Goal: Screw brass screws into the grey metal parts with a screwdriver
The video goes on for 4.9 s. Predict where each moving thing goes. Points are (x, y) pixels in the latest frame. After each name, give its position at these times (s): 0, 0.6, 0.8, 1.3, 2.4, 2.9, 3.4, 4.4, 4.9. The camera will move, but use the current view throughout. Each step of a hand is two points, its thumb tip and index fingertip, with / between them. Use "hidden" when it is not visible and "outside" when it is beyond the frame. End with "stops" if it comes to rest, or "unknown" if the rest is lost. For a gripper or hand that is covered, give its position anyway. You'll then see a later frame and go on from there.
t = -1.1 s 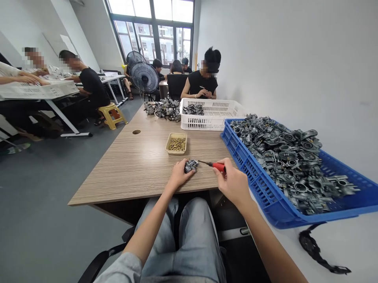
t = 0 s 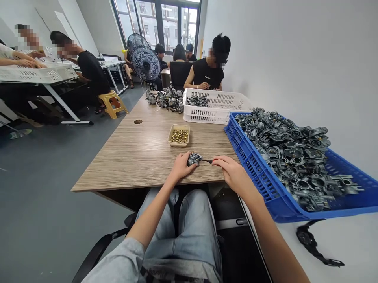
right hand: (225, 168)/(210, 166) (223, 170)/(209, 167) (223, 170)/(210, 166) (220, 169)/(209, 167) (220, 171)/(208, 165) (212, 165)/(212, 162) (210, 163)/(216, 166) (213, 163)/(218, 165) (215, 167)/(214, 164)

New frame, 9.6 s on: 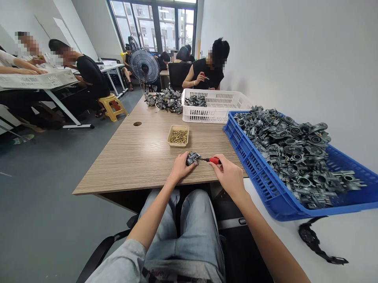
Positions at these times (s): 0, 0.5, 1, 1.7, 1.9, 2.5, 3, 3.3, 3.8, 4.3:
right hand: (212, 161)/(213, 159) (214, 166)/(207, 164) (212, 162)/(214, 162) (213, 161)/(215, 159) (213, 164)/(212, 161) (213, 162)/(215, 163) (213, 162)/(215, 161) (216, 158)/(221, 161) (215, 162)/(214, 163) (214, 160)/(217, 159)

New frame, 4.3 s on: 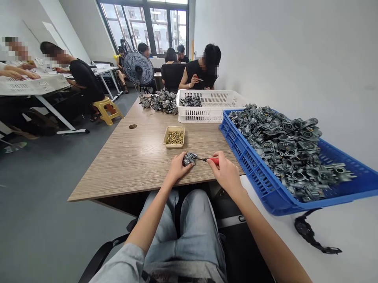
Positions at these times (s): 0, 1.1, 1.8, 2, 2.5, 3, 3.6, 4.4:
right hand: (209, 159)/(213, 158) (208, 161)/(207, 162) (209, 161)/(208, 161) (209, 161)/(208, 159) (211, 163)/(205, 162) (213, 157)/(213, 156) (212, 156)/(215, 161) (211, 157)/(214, 161)

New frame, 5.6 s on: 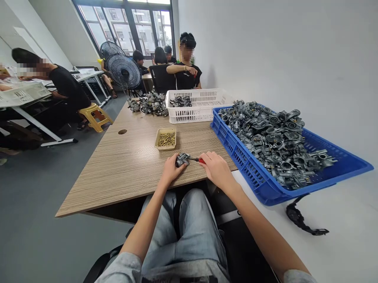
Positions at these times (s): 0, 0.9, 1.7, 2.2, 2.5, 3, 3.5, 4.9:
red-handled screwdriver: (200, 160) (203, 160) (210, 158) (210, 161) (200, 168) (195, 169) (210, 159) (206, 160)
left hand: (186, 164)/(182, 157) (186, 163)/(182, 157) (187, 167)/(186, 156) (186, 166)/(182, 151) (180, 161)/(180, 156) (184, 164)/(182, 152) stops
right hand: (200, 162)/(200, 162) (204, 163)/(205, 161) (209, 155)/(214, 158) (207, 161)/(212, 163) (197, 171)/(200, 175) (190, 172)/(196, 176) (208, 164)/(210, 164) (206, 163)/(205, 163)

